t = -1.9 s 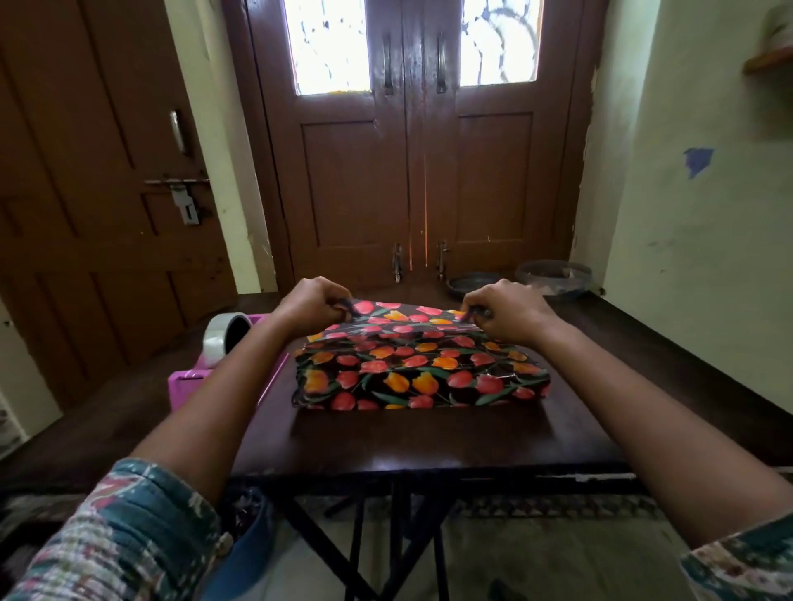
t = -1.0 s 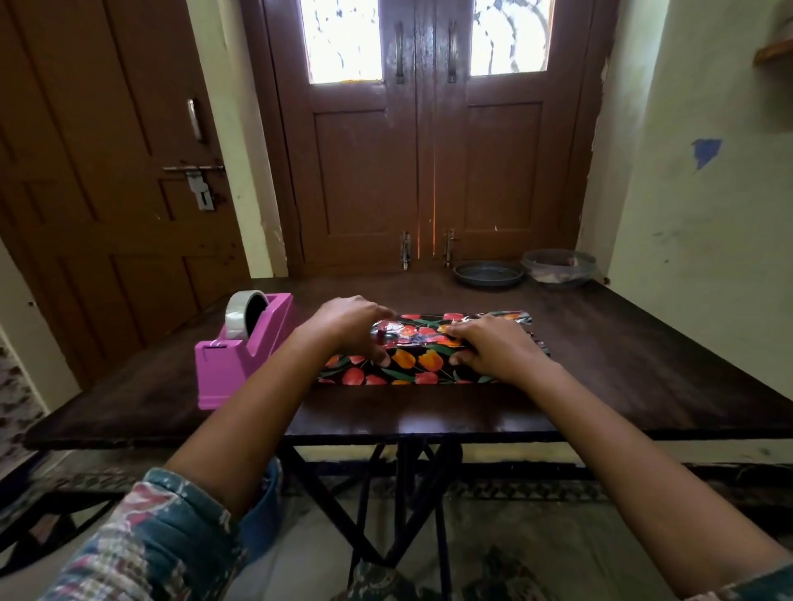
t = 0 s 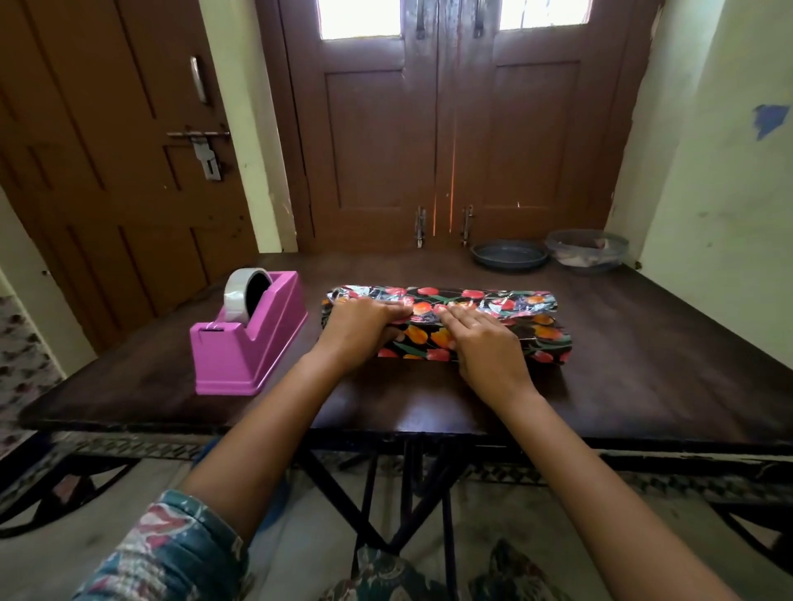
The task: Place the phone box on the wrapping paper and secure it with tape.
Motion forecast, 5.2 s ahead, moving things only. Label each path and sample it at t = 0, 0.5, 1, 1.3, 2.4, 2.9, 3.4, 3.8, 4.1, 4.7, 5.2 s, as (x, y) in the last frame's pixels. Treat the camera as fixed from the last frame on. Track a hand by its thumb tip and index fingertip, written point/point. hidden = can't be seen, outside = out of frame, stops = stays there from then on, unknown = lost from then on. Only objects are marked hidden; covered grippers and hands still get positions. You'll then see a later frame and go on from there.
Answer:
left hand: (403, 326)/(413, 300) (309, 276)/(308, 268) (225, 308)/(219, 320) (230, 303)/(233, 318) (208, 330)/(208, 347) (246, 321)/(248, 334) (429, 291)/(426, 306) (427, 302)/(424, 312) (429, 309)/(425, 317) (426, 329)/(396, 338) (421, 335)/(421, 308)
right hand: (463, 359)/(444, 321) (465, 337)/(441, 302) (466, 326)/(442, 293) (468, 330)/(443, 294) (467, 332)/(442, 295) (470, 335)/(452, 289) (466, 331)/(444, 297) (468, 342)/(452, 323) (473, 334)/(452, 318) (465, 332)/(451, 315) (463, 330)/(452, 313)

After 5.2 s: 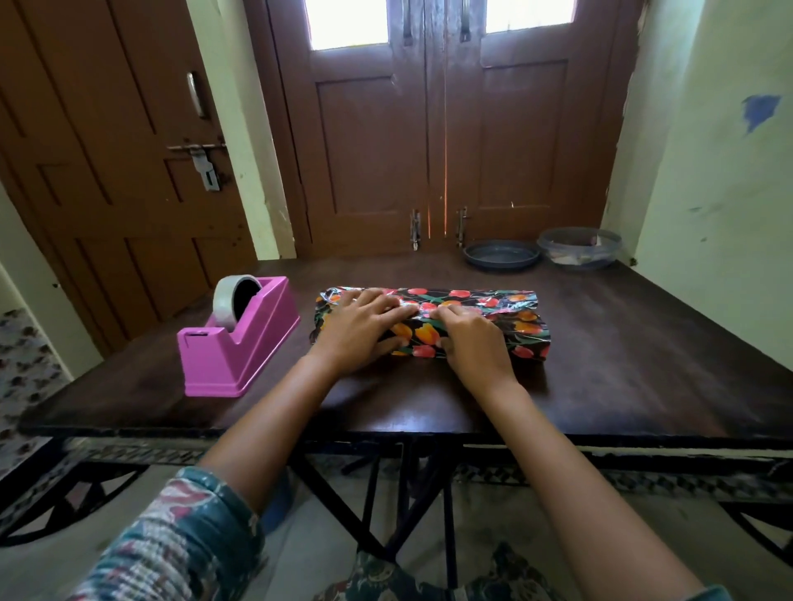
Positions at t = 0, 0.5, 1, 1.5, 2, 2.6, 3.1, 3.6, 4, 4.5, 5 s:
left hand: (404, 337)/(405, 310) (400, 319)/(390, 311) (366, 326)/(364, 316) (343, 302)/(346, 297) (211, 303)/(206, 325) (186, 299)/(191, 315) (188, 343)/(189, 352) (187, 338)/(183, 353) (206, 333)/(207, 342) (373, 292)/(371, 296) (379, 300)/(378, 300)
right hand: (445, 331)/(433, 314) (448, 332)/(434, 310) (440, 308)/(451, 284) (400, 351)/(388, 324) (400, 346)/(386, 313) (401, 347)/(385, 311) (401, 348)/(386, 315) (398, 341)/(383, 310) (399, 344)/(385, 314) (400, 358)/(388, 316) (379, 344)/(385, 320)

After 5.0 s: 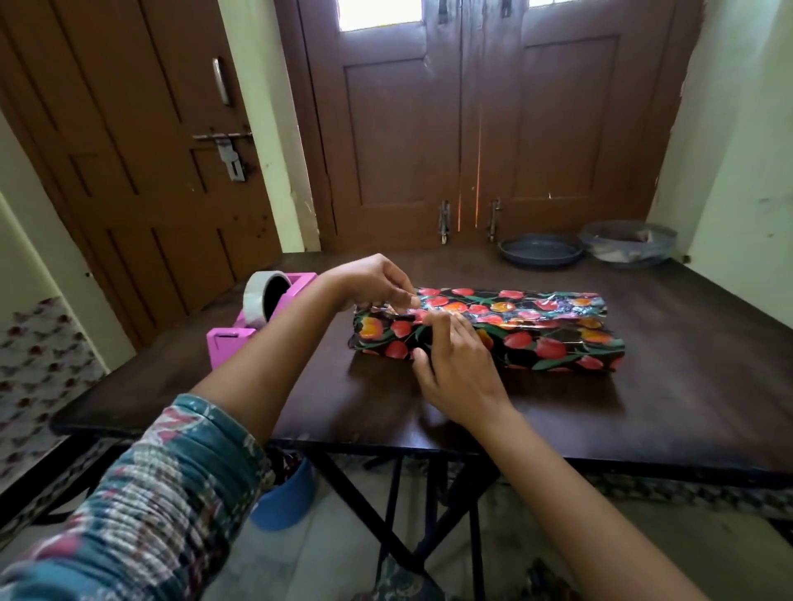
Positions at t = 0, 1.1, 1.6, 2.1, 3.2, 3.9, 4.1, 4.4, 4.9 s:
box wrapped in tulip-print paper: (484, 328) (479, 329) (481, 329) (481, 330) (479, 326) (444, 322) stops
left hand: (417, 302)/(416, 301) (375, 324)/(373, 301) (368, 354)/(405, 328) (401, 351)/(420, 321) (392, 313)/(389, 307) (385, 309)/(394, 304) (384, 308)/(394, 303) (387, 310)/(395, 299) (237, 278)/(215, 295)
right hand: (418, 351)/(426, 325) (421, 355)/(425, 330) (421, 354)/(427, 331) (419, 359)/(426, 331) (438, 349)/(450, 281) (504, 359)/(498, 317) (502, 351)/(496, 305) (498, 343)/(485, 314) (500, 344)/(486, 311)

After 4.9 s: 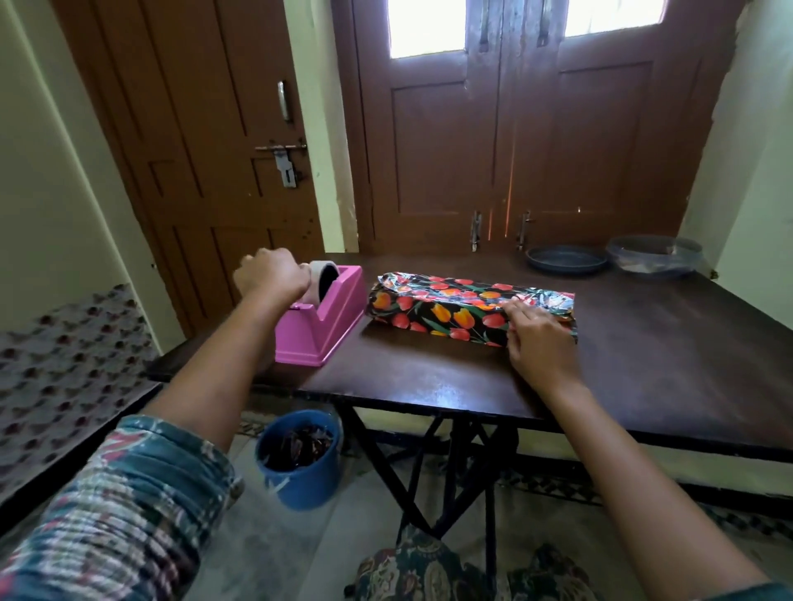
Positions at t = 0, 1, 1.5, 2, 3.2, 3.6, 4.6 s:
left hand: (302, 262)/(283, 276) (279, 286)/(287, 294) (290, 319)/(289, 330) (277, 328)/(271, 341) (503, 300)/(485, 303) (502, 308)/(475, 300) (480, 326)/(495, 298)
right hand: (520, 332)/(509, 303) (522, 338)/(508, 298) (524, 339)/(509, 299) (524, 341)/(508, 300) (491, 341)/(526, 285) (493, 340)/(524, 284) (502, 344)/(511, 290)

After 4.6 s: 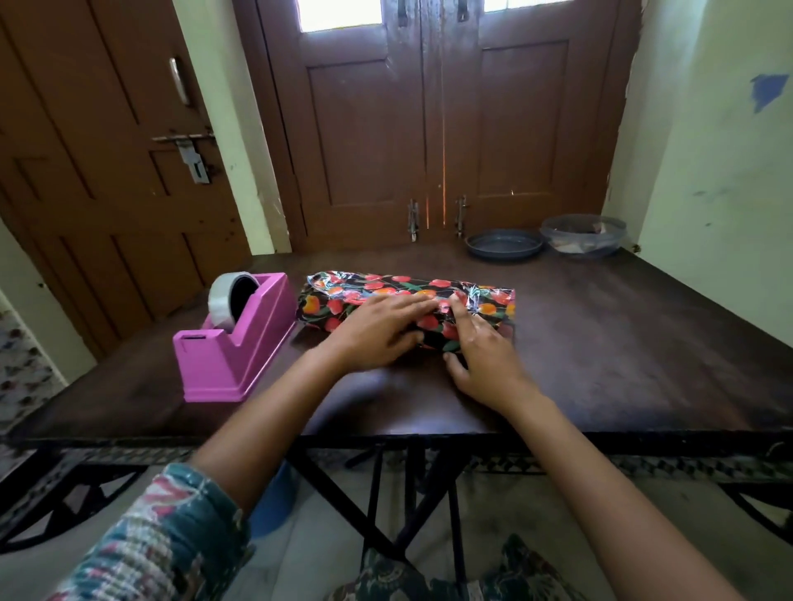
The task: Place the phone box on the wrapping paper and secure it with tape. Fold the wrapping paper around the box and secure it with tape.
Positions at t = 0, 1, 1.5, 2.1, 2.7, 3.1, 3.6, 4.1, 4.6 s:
box wrapped in tulip-print paper: (406, 311) (408, 312) (404, 336) (425, 316) (440, 273) (428, 274) (432, 278) (437, 277) (445, 284)
left hand: (422, 332)/(436, 298) (403, 274)/(395, 269) (397, 287)/(373, 303) (413, 260)/(417, 275) (408, 253)/(394, 246) (400, 250)/(369, 164) (416, 238)/(399, 165) (418, 214)/(414, 154) (434, 232)/(452, 205)
right hand: (447, 349)/(452, 289) (447, 350)/(454, 289) (473, 304)/(481, 277) (436, 283)/(477, 246) (445, 259)/(483, 218) (433, 278)/(473, 202) (408, 167)/(427, 150) (402, 161)/(438, 173) (437, 146)/(467, 171)

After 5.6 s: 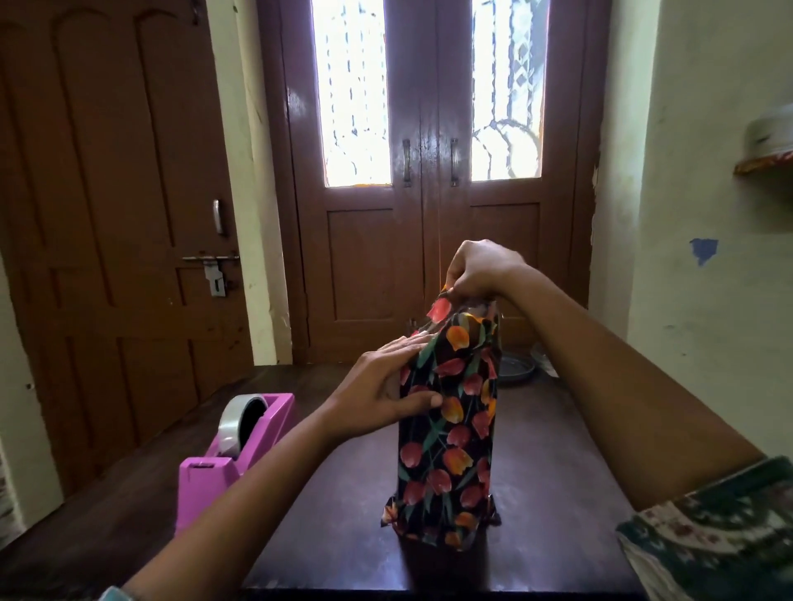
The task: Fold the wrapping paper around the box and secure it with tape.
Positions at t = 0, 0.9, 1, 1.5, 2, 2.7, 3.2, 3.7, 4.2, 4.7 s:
box wrapped in tulip-print paper: (447, 421) (446, 438) stops
left hand: (444, 391)/(445, 335) (429, 346)/(450, 346) (433, 319)/(454, 351) (446, 349)/(449, 346) (447, 362)/(452, 344) (440, 370)/(422, 347) (388, 338)/(388, 338) (215, 427)/(202, 443) (211, 420)/(219, 435) (191, 469)/(182, 484)
right hand: (452, 297)/(451, 298) (458, 383)/(457, 388) (460, 373)/(464, 385) (431, 331)/(418, 277) (452, 332)/(444, 288) (452, 382)/(444, 336) (447, 382)/(441, 348) (451, 382)/(444, 347) stops

